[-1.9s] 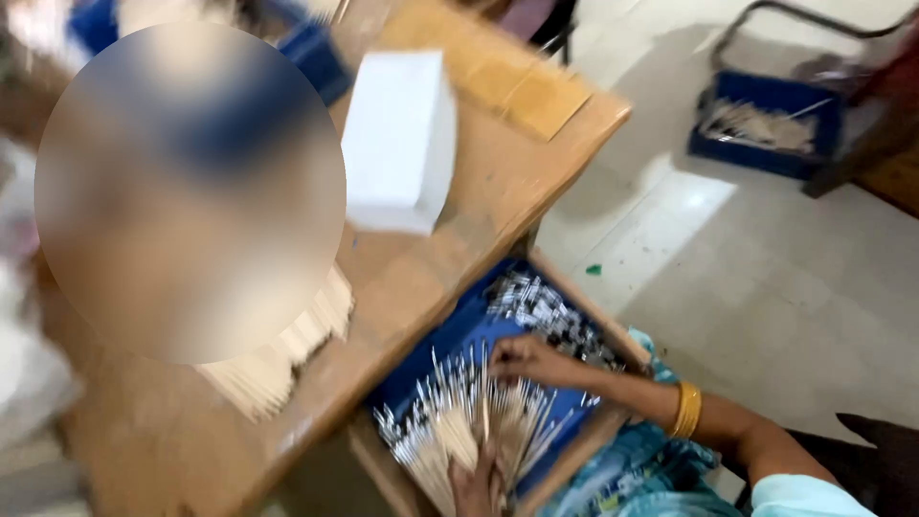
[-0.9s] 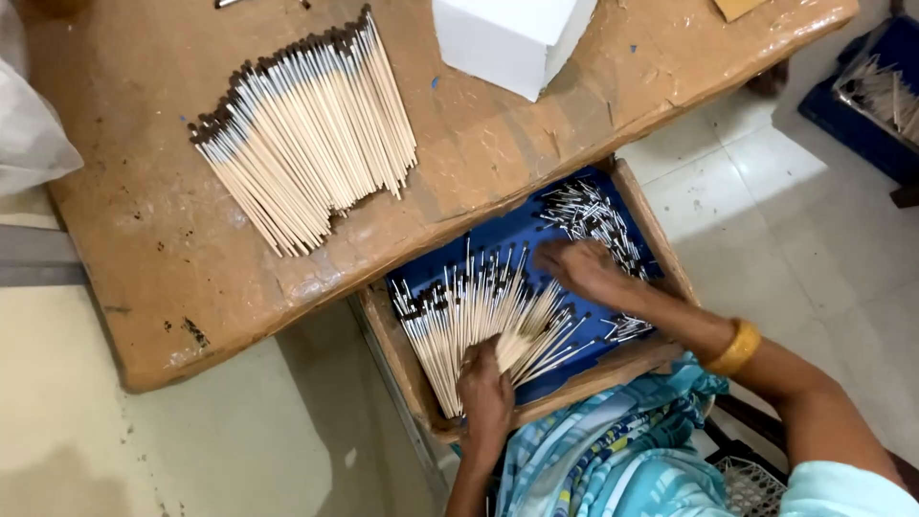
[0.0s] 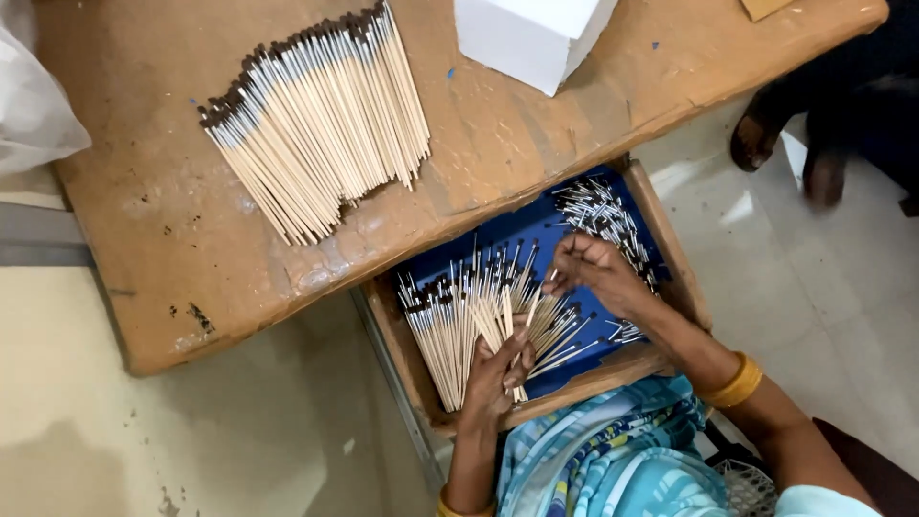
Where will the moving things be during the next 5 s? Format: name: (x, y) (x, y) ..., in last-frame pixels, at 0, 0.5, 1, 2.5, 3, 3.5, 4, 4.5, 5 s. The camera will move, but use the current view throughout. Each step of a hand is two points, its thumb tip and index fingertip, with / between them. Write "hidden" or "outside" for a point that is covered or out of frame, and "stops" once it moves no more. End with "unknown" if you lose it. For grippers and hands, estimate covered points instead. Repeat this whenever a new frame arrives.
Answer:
bunch of bare wooden brush handles: (498, 327) (501, 336) (487, 335) (503, 335) (504, 340) (489, 333) (499, 337) (503, 346) (478, 329)
left hand: (519, 333)/(526, 318) (530, 338)/(534, 327) (498, 354)/(501, 340) (537, 344)/(540, 333) (505, 357)/(507, 331) (498, 341)/(507, 344) (525, 341)/(529, 330) (499, 373)/(502, 330) (489, 346)/(496, 342)
right hand: (561, 258)/(557, 263) (547, 284)/(548, 290) (566, 242)/(560, 229) (566, 284)/(568, 288) (550, 260)/(541, 246) (540, 263)/(537, 262) (548, 287)/(550, 293) (558, 271)/(571, 265) (566, 226)/(562, 217)

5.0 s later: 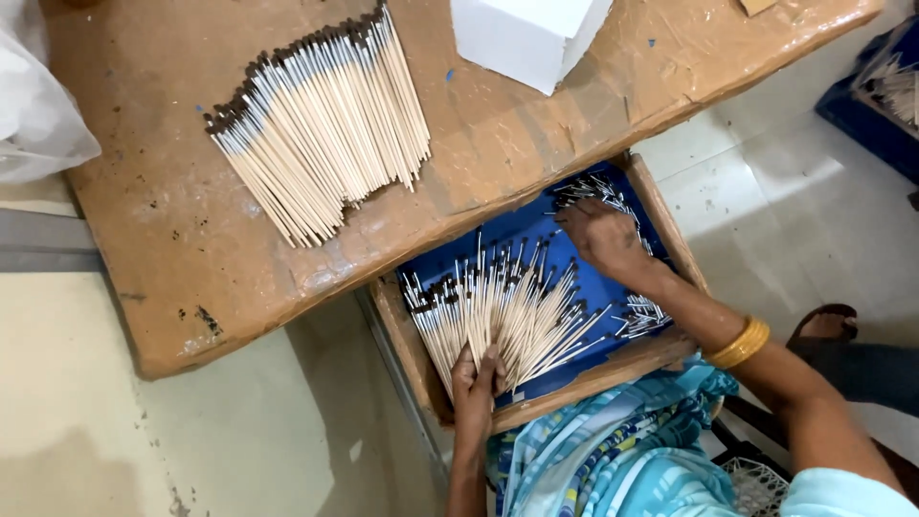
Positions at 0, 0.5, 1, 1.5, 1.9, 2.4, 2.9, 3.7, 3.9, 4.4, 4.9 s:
bunch of bare wooden brush handles: (480, 330) (508, 329) (518, 344) (493, 325) (512, 329) (517, 329) (474, 327) (519, 318) (512, 320) (478, 338) (506, 331)
left hand: (491, 347)/(498, 342) (530, 333)/(542, 320) (513, 360)/(516, 325) (502, 340)/(512, 322) (529, 344)/(528, 324) (528, 346)/(532, 333) (491, 341)/(492, 327) (530, 332)/(532, 313) (503, 346)/(504, 319) (476, 357)/(475, 346) (517, 341)/(519, 327)
right hand: (566, 225)/(562, 217) (564, 272)/(558, 277) (559, 273)/(553, 267) (556, 243)/(553, 241) (560, 273)/(557, 279) (543, 289)/(547, 300) (554, 208)/(553, 199) (544, 282)/(546, 292) (572, 249)/(559, 234) (567, 219)/(571, 210) (551, 274)/(547, 280)

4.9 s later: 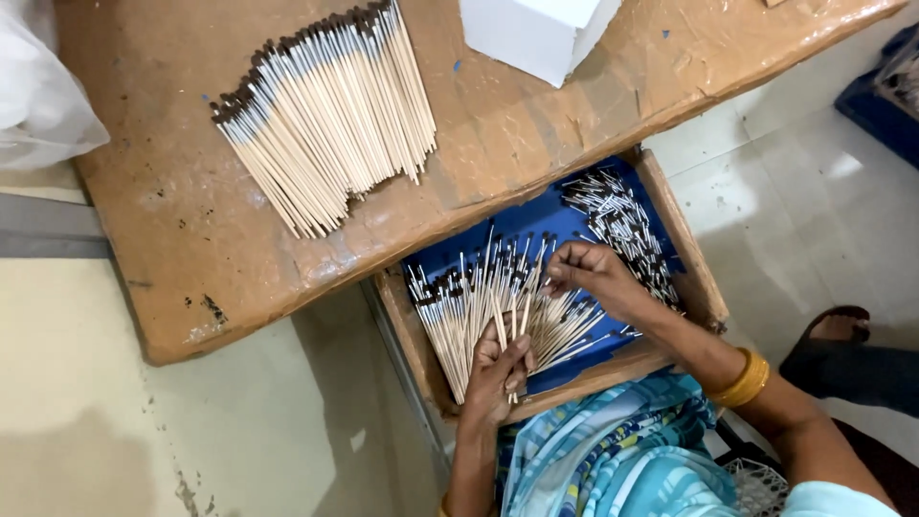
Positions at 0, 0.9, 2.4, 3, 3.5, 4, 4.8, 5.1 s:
bunch of bare wooden brush handles: (510, 325) (523, 309) (526, 314) (535, 322) (487, 325) (511, 317) (544, 319) (546, 321)
left hand: (521, 335)/(523, 321) (526, 325)/(518, 306) (534, 325)/(535, 307) (547, 327)/(551, 318) (495, 343)/(504, 330) (513, 328)/(523, 314) (544, 319)/(560, 310) (546, 323)/(560, 324)
right hand: (557, 268)/(552, 274) (627, 257)/(621, 247) (591, 245)/(589, 243) (559, 283)/(562, 288) (572, 224)/(572, 214) (572, 213)/(576, 205) (574, 258)/(571, 264) (574, 268)/(572, 275)

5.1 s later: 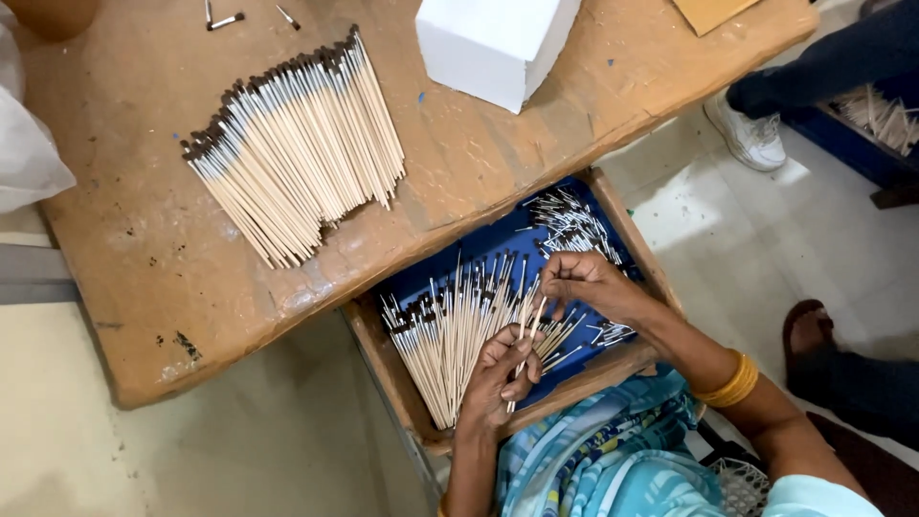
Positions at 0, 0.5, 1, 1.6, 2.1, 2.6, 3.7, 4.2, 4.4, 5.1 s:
bundle of wooden paintbrushes: (451, 333) (451, 333) (451, 333) (451, 333) (451, 333) (451, 333) (486, 327) (484, 324) (481, 331) (499, 326)
bunch of bare wooden brush handles: (524, 337) (524, 324) (530, 322) (495, 332) (510, 331) (523, 334) hidden hidden hidden hidden
left hand: (525, 340)/(538, 339) (529, 335)/(535, 336) (537, 335)/(539, 333) (495, 343)/(497, 329) (504, 342)/(517, 334) (514, 347)/(527, 345) (465, 365)/(455, 350) (460, 339)/(405, 327) (458, 322)/(407, 306) (485, 331)/(426, 307)
right hand: (548, 283)/(547, 290) (534, 291)/(532, 294) (547, 300)/(547, 306) (563, 268)/(548, 267) (526, 261)/(531, 256) (537, 284)/(535, 294) (494, 266)/(481, 248) (480, 280)/(461, 253) (466, 305)/(442, 277) (490, 264)/(484, 251)

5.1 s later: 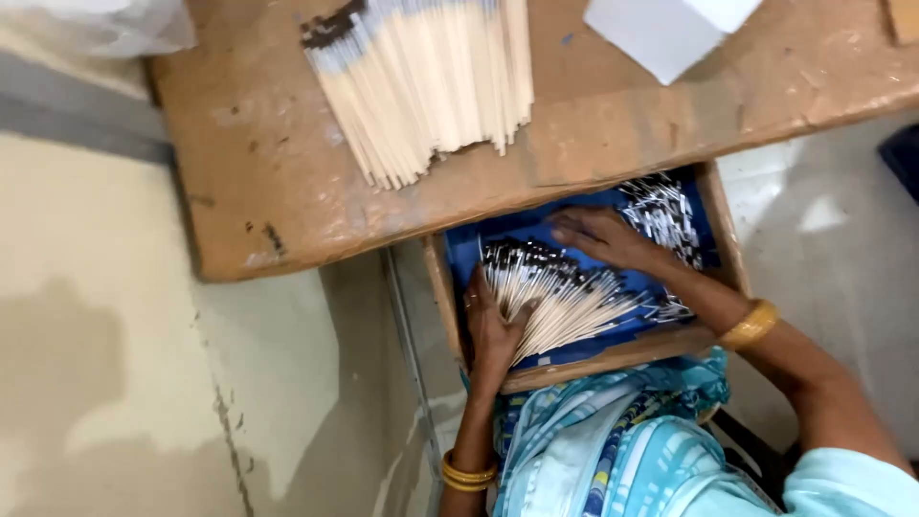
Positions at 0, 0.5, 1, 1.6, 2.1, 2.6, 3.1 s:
bundle of wooden paintbrushes: (543, 299) (517, 287) (511, 264) (527, 273) (537, 301) (568, 279) (567, 274)
left hand: (533, 302)/(478, 264) (557, 320)/(512, 251) (532, 294)/(485, 236) (556, 290)/(492, 241) (552, 314)/(540, 286) (596, 307)/(577, 258) (585, 292)/(567, 244)
right hand: (558, 236)/(552, 219) (569, 287)/(545, 262) (572, 298)/(558, 289) (538, 281)/(524, 273) (545, 307)/(530, 289) (574, 303)/(575, 241) (576, 292)/(569, 239)

